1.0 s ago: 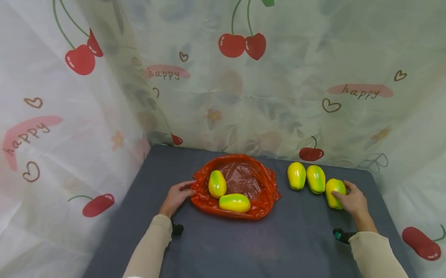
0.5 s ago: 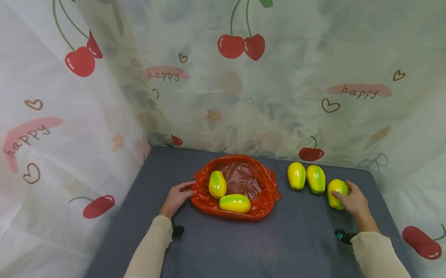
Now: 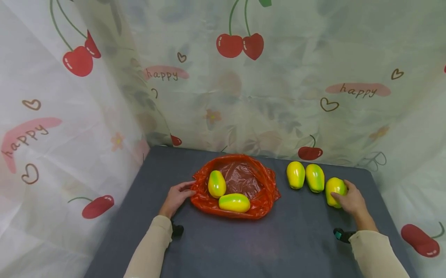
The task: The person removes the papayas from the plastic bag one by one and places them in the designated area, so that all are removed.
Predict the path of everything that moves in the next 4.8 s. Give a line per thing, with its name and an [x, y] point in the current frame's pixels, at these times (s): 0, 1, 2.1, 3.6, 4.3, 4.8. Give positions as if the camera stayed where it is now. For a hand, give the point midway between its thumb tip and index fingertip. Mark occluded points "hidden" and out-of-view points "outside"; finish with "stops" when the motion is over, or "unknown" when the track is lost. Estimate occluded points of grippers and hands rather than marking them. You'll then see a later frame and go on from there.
right hand: [336, 185] [326, 170] [291, 173] [249, 184] [237, 188] [233, 191]

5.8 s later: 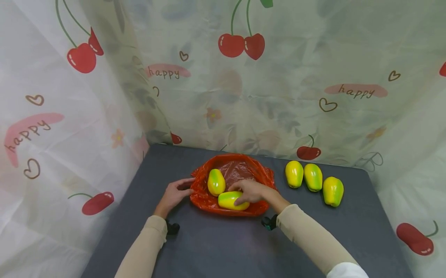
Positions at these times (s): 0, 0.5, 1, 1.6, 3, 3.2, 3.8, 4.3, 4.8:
long yellow-green papaya: [233, 201] [238, 197] [244, 194] [254, 189] [302, 195] [308, 198] [313, 203] [316, 205] [317, 204]
right hand: [231, 195] [236, 191] [242, 186] [254, 183] [300, 187] [305, 189] [310, 196] [313, 198] [314, 198]

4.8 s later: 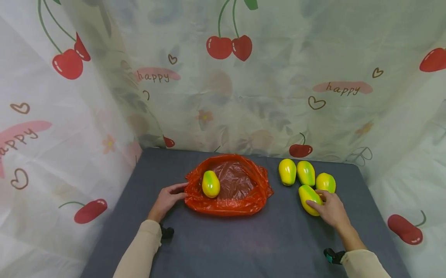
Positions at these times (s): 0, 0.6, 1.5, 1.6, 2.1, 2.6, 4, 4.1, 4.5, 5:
right hand: [307, 194] [309, 191] [299, 173] [297, 173] [283, 172] [270, 172] unknown

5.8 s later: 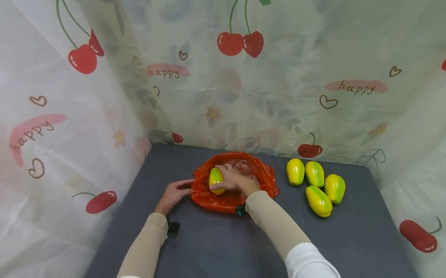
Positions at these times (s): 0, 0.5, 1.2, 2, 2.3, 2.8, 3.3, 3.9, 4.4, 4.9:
yellow-green papaya: [217, 181] [217, 181] [218, 182] [228, 182] [230, 182] [233, 181] [244, 181] [262, 181] [278, 183] [291, 191]
right hand: [214, 174] [211, 176] [214, 178] [224, 178] [226, 178] [230, 177] [241, 177] [258, 179] [274, 180] [286, 187]

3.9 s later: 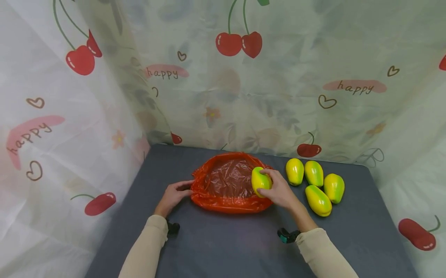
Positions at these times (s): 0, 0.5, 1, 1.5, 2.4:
yellow-green papaya: [261, 181] [278, 183] [290, 191] [291, 201] [294, 199]
right hand: [258, 179] [273, 180] [285, 187] [286, 197] [287, 195]

